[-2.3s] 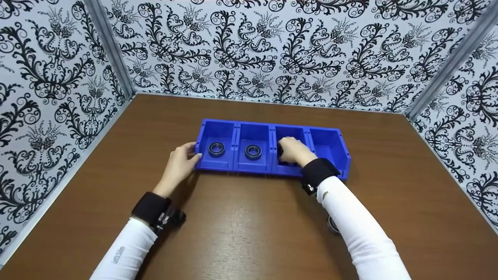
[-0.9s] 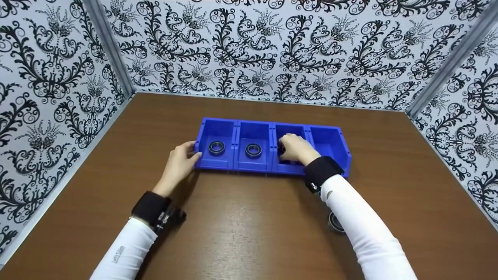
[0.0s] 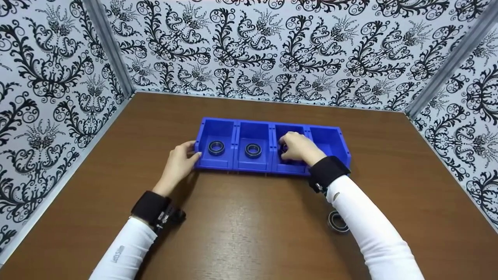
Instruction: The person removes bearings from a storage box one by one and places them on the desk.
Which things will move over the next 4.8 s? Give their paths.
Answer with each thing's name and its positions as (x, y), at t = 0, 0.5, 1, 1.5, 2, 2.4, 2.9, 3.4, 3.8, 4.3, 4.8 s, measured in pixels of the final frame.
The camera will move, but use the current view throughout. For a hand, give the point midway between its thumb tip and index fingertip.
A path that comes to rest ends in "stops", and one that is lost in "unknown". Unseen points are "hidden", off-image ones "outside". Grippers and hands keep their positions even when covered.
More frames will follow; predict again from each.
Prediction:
black and silver ball bearing: (286, 148) (285, 146) (286, 145) (286, 143) (287, 142) (288, 139) (289, 138) (290, 139) (290, 140) (291, 143) (291, 147)
right hand: (285, 154) (284, 152) (284, 151) (284, 150) (285, 146) (285, 145) (286, 143) (287, 143) (288, 145) (289, 148) (289, 154)

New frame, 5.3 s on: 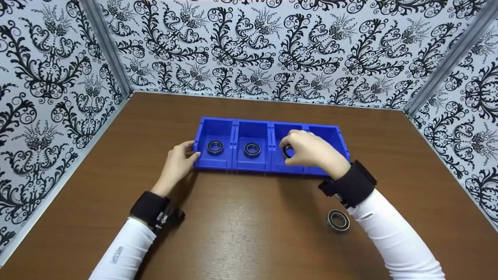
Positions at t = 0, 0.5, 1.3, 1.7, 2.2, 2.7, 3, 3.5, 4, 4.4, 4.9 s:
black and silver ball bearing: (289, 152) (289, 157) (289, 163) (289, 168) (290, 174) (290, 181) (291, 186) (292, 192) (292, 197) (293, 201) (293, 206)
right hand: (288, 158) (288, 163) (288, 169) (287, 173) (288, 180) (291, 187) (290, 192) (292, 200) (293, 204) (293, 208) (293, 214)

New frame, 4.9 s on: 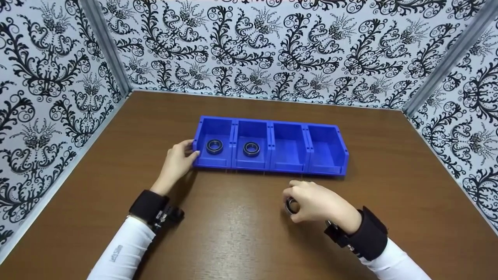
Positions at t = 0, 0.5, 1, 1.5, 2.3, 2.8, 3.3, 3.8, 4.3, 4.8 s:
black and silver ball bearing: (293, 205) (291, 211) (290, 215) stops
right hand: (292, 213) (291, 218) (289, 222) (289, 222) (287, 222) (287, 223) (286, 222) stops

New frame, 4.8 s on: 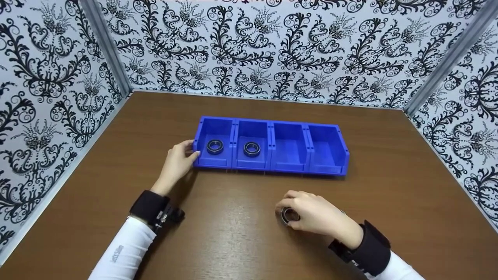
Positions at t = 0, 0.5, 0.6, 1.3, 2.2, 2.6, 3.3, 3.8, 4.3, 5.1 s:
right hand: (285, 219) (288, 206) (289, 203) (305, 184) (333, 164) (342, 159) (348, 156) (344, 155) (343, 155) (339, 156)

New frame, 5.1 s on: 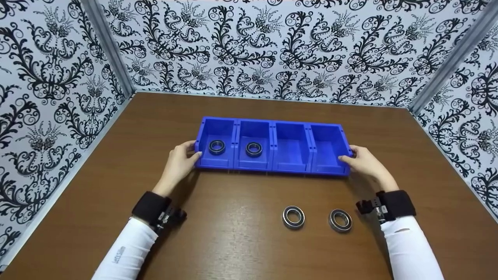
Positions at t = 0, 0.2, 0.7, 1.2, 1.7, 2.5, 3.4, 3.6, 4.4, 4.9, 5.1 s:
left hand: (200, 149) (200, 149) (199, 149) (200, 149) (200, 149) (201, 146) (203, 145) (204, 145) (218, 142) (229, 141) (233, 142)

